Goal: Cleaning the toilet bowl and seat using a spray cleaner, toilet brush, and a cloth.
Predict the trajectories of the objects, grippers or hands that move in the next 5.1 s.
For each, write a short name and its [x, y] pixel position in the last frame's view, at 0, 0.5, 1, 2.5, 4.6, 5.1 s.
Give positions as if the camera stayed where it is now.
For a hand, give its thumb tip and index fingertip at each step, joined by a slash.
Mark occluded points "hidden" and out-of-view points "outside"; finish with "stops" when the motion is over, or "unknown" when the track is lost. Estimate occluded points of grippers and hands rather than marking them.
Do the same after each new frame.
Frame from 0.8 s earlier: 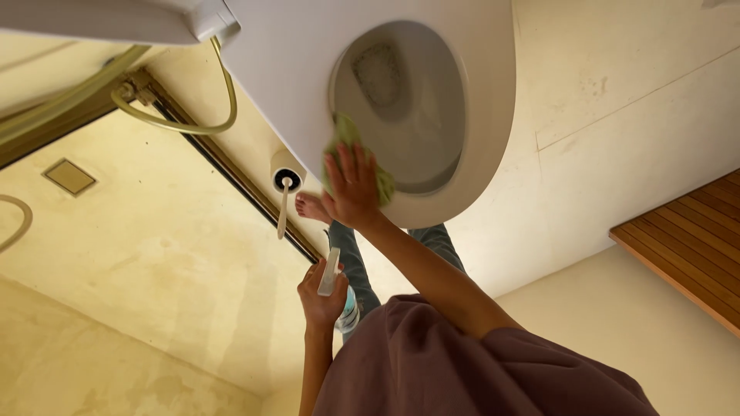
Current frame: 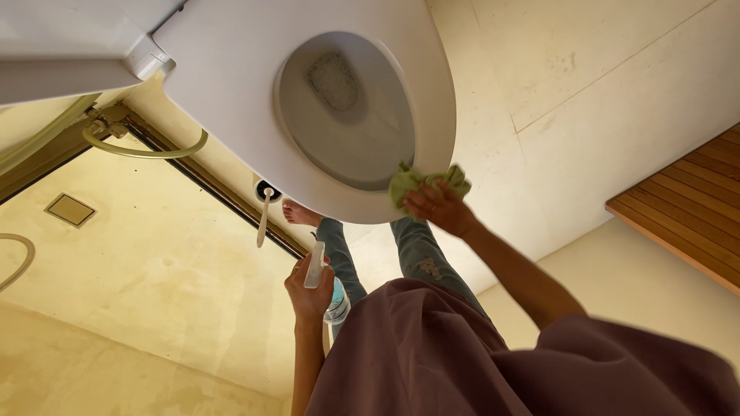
green cloth: [428, 187] [360, 188] [400, 61] outside outside outside
clear spray bottle with teal label: [328, 291] [330, 288] [335, 285] [319, 298] [75, 224] outside
left hand: [325, 268]/[323, 260] [327, 266]/[325, 256] [330, 264]/[325, 249] [313, 280]/[306, 266] [53, 230]/[22, 195] outside
right hand: [408, 212]/[395, 202] [339, 214]/[337, 185] [383, 122]/[367, 102] outside outside outside

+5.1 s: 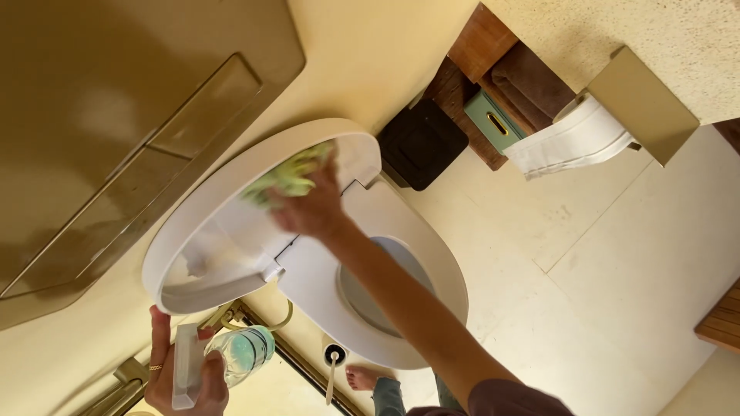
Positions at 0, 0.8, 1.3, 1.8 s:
green cloth: [289, 176] [235, 246] [238, 246] [267, 266]
clear spray bottle with teal label: [225, 358] [226, 353] [215, 365] [204, 381]
left hand: [206, 389]/[202, 367] [208, 344]/[215, 319] [187, 353]/[207, 326] [177, 382]/[197, 350]
right hand: [272, 211]/[269, 185] [236, 275]/[214, 253] [241, 265]/[237, 240] [277, 259]/[258, 264]

